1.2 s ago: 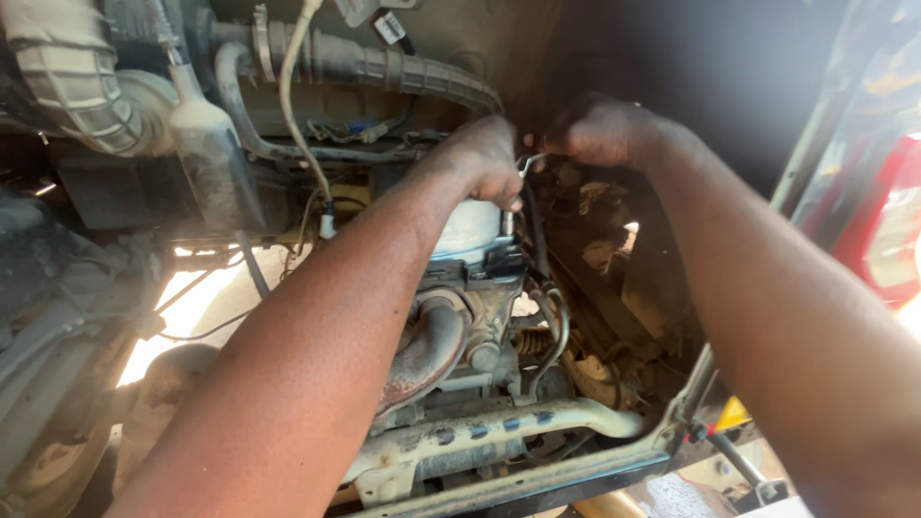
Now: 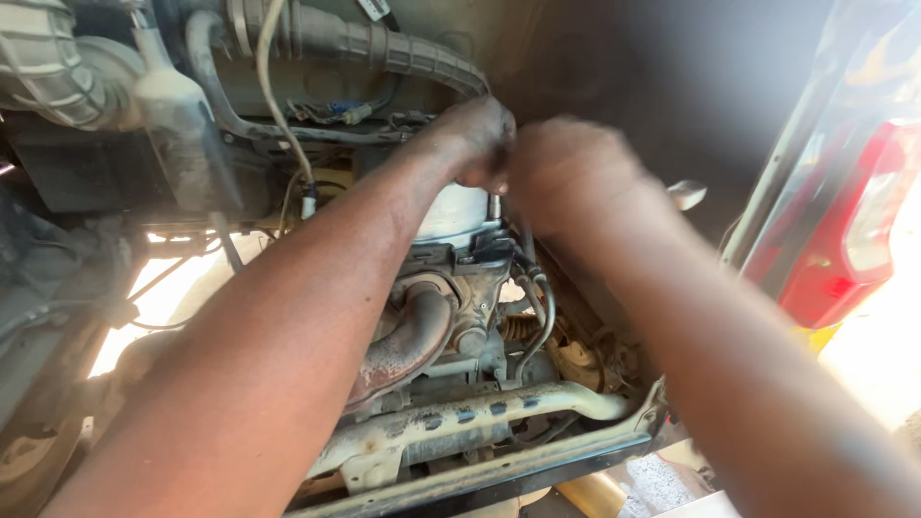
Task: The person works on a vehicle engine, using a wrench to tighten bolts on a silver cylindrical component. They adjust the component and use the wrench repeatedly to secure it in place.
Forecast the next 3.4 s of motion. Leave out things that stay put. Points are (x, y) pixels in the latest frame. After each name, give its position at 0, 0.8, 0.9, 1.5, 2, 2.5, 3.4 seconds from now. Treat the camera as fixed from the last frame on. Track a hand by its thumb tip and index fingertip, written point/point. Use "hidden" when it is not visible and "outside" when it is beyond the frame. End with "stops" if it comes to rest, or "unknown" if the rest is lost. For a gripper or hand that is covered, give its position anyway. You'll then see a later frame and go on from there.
silver ring wrench: (655, 190) (523, 134) (525, 142) (555, 153) (654, 156) (528, 142) (542, 145)
left hand: (510, 180)/(511, 159) (515, 199)/(495, 172) (517, 198)/(494, 173) (519, 193)/(507, 171) (510, 187)/(508, 163) (511, 198)/(493, 169) (517, 184)/(506, 164)
right hand: (534, 169)/(549, 174) (516, 140)/(524, 125) (514, 147)/(522, 134) (542, 149)/(566, 145) (533, 158)/(569, 160) (513, 132)/(538, 140) (538, 141)/(553, 132)

